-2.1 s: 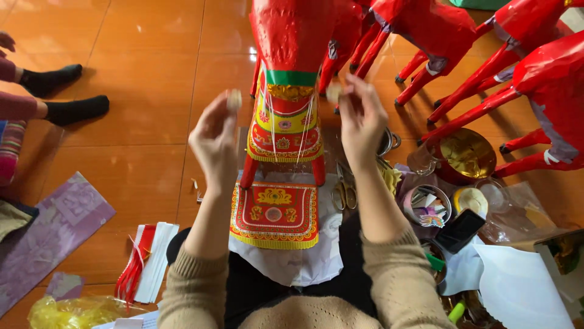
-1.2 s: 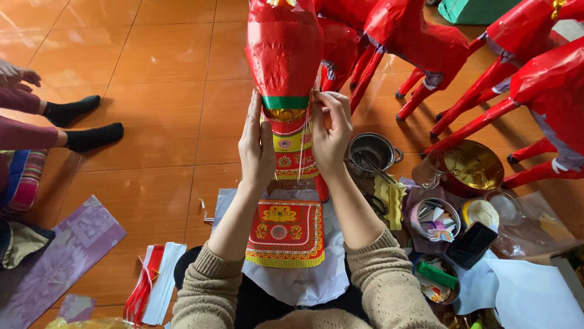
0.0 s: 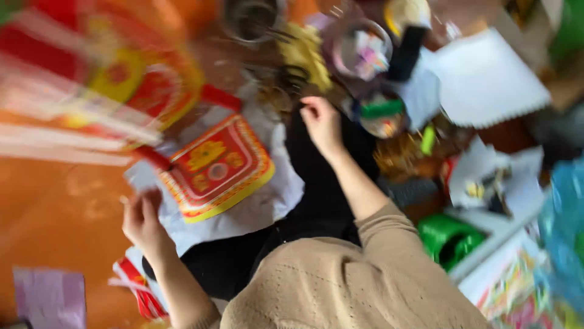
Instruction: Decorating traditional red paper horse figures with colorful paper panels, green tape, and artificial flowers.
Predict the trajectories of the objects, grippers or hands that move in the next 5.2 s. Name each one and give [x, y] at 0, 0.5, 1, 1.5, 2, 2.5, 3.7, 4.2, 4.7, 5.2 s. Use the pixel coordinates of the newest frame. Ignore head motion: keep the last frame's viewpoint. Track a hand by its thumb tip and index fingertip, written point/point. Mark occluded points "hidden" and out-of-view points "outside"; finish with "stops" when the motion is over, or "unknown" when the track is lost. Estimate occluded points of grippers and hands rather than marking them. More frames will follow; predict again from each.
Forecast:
white jagged paper blaze: hidden hidden hidden hidden [373, 95] [160, 139] outside outside outside outside
left hand: [144, 197]/[144, 192] [205, 184]/[212, 179] [205, 189]/[210, 183] [203, 190]/[207, 184] [205, 193]/[206, 187] [194, 174]/[178, 148] outside outside outside outside
right hand: [304, 110]/[303, 105] [407, 111]/[403, 115] [378, 111]/[375, 105] [373, 111]/[370, 111] [379, 98]/[381, 99] [187, 167]/[190, 169] unknown

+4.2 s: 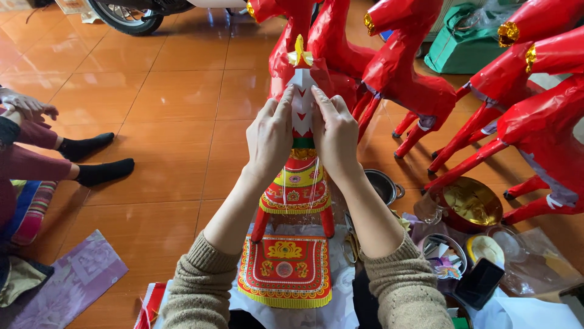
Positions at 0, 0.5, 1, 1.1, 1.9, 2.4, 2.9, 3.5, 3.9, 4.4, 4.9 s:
left hand: [288, 110]/[294, 86] [288, 108]/[291, 86] [283, 112]/[288, 86] [281, 115]/[283, 90] [268, 140]/[283, 126] [284, 126]/[287, 100] [285, 124]/[285, 95] [274, 156]/[277, 128] [254, 191]/[257, 176] [285, 280]/[287, 269] [300, 287]/[301, 277]
right hand: [314, 106]/[313, 89] [315, 109]/[317, 94] [321, 118]/[328, 104] [329, 118]/[330, 107] [334, 131]/[318, 124] [317, 107]/[308, 89] [328, 109]/[319, 81] [333, 156]/[325, 127] [366, 198]/[362, 188] [431, 287]/[433, 288] [461, 321]/[456, 325]

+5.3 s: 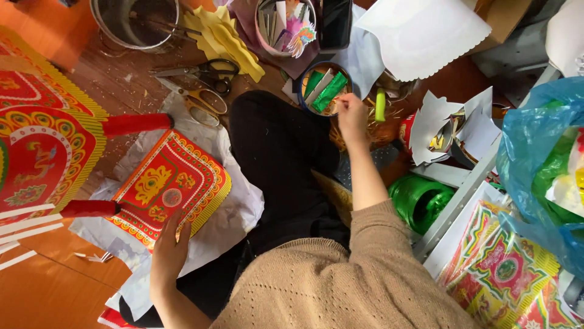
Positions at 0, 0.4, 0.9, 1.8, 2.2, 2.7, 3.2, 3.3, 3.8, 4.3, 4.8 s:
white-backed colorful paper cutout: [431, 123] [431, 123] [431, 123] [440, 123] [438, 129] [438, 129] [438, 129] [438, 129] [447, 134] [440, 126] [441, 128]
left hand: [187, 224]/[182, 210] [188, 225]/[183, 211] [192, 224]/[185, 209] [195, 227]/[189, 211] [192, 229]/[186, 213] [191, 230]/[188, 216] [197, 226]/[194, 212] [201, 223]/[196, 209] stops
right hand: [339, 101]/[338, 102] [327, 102]/[333, 114] [340, 110]/[342, 115] [419, 154]/[417, 149] [334, 104]/[319, 88] [329, 102]/[322, 97] [372, 115]/[373, 100] [393, 127]/[399, 116] [425, 144]/[444, 136] [422, 135]/[428, 122] [419, 128]/[418, 121]

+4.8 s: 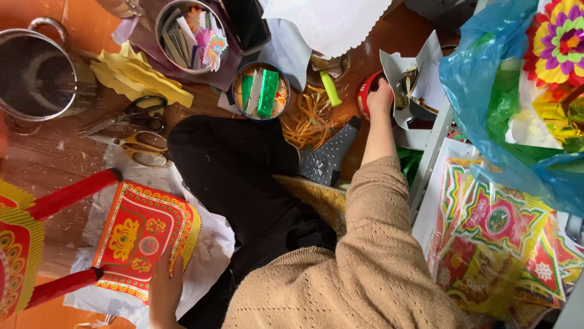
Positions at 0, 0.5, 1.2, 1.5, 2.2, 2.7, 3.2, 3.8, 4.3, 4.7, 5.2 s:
paper eye cutout: hidden hidden [373, 95] [304, 90] [98, 285] [125, 278] [134, 269] [117, 277] [110, 301] [108, 293] [123, 277]
paper eye cutout: hidden hidden hidden hidden hidden hidden hidden hidden [102, 293] [139, 185] [166, 103]
white-backed colorful paper cutout: [398, 84] [397, 84] [405, 81] [374, 90] stops
left hand: [178, 259]/[172, 246] [180, 256]/[173, 246] [177, 259]/[171, 244] [175, 264]/[166, 248] [99, 286]/[99, 288] [121, 281]/[118, 284] [132, 275]/[122, 273] [120, 281]/[102, 279] [109, 302]/[92, 297] [107, 296]/[100, 296] [118, 283]/[114, 281]
right hand: [377, 90]/[373, 84] [371, 90]/[369, 82] [375, 95]/[376, 87] [309, 97]/[315, 92] [108, 274]/[107, 268] [220, 122]/[218, 120] [277, 87]/[278, 83] [161, 194]/[153, 196] [111, 300]/[94, 292] [118, 219]/[112, 210] [167, 99]/[167, 98]

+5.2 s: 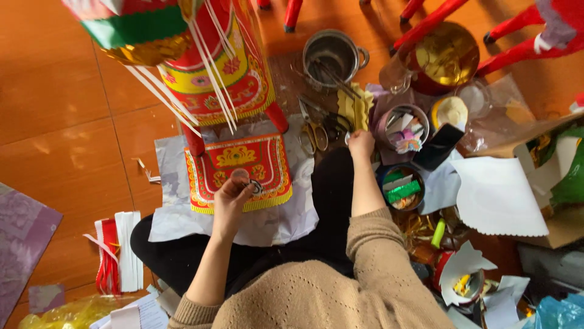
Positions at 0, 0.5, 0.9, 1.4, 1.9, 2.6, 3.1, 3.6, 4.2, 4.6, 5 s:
paper eye cutout: [256, 187] [261, 181] [233, 176] [181, 159] [239, 169] [221, 199] [210, 183] [171, 137] [168, 124] stops
paper eye cutout: [348, 138] [306, 153] [238, 179] [244, 165] [244, 167] hidden hidden hidden hidden hidden hidden
long glue swab stick: [338, 81] [338, 81] [338, 81] [338, 81] [337, 77] [336, 71] [299, 51] outside outside outside outside
left hand: [252, 186]/[250, 183] [262, 182]/[259, 177] [231, 177]/[230, 170] [175, 157]/[172, 150] [246, 176]/[237, 166] [221, 203]/[218, 200] [212, 186]/[210, 187] [177, 141]/[167, 136] [172, 129]/[160, 121] [164, 124]/[157, 118] [167, 123]/[160, 120]
right hand: [351, 137]/[351, 137] [287, 166]/[282, 161] [234, 185]/[229, 176] [247, 168]/[241, 164] [247, 172]/[248, 164] [343, 90]/[340, 79] [376, 63]/[363, 43] outside outside outside [368, 7]/outside

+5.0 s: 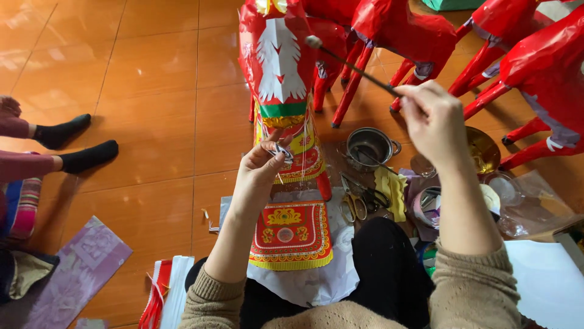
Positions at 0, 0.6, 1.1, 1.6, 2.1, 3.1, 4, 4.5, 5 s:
paper eye cutout: [283, 153] [301, 183] [303, 180] [251, 74] [257, 64] [254, 64] [251, 69] [251, 63] [250, 62]
paper eye cutout: hidden hidden [308, 176] [333, 131] [325, 66] [313, 62] [310, 60] stops
long glue swab stick: [354, 68] [374, 155] [369, 163] hidden hidden hidden hidden hidden hidden
left hand: [283, 154]/[278, 153] [302, 189]/[300, 182] [296, 179]/[296, 173] [248, 67]/[243, 65] [257, 59]/[246, 56] [249, 69]/[250, 54] [239, 79]/[248, 56] [244, 101]/[260, 75] [240, 95]/[257, 74]
right hand: [405, 101]/[393, 95] [379, 169]/[379, 159] [314, 178]/[316, 175] [334, 132]/[339, 126] [330, 68]/[333, 61] [317, 64]/[316, 54] [314, 58]/[312, 48] [319, 82]/[309, 66] [321, 75]/[306, 56]

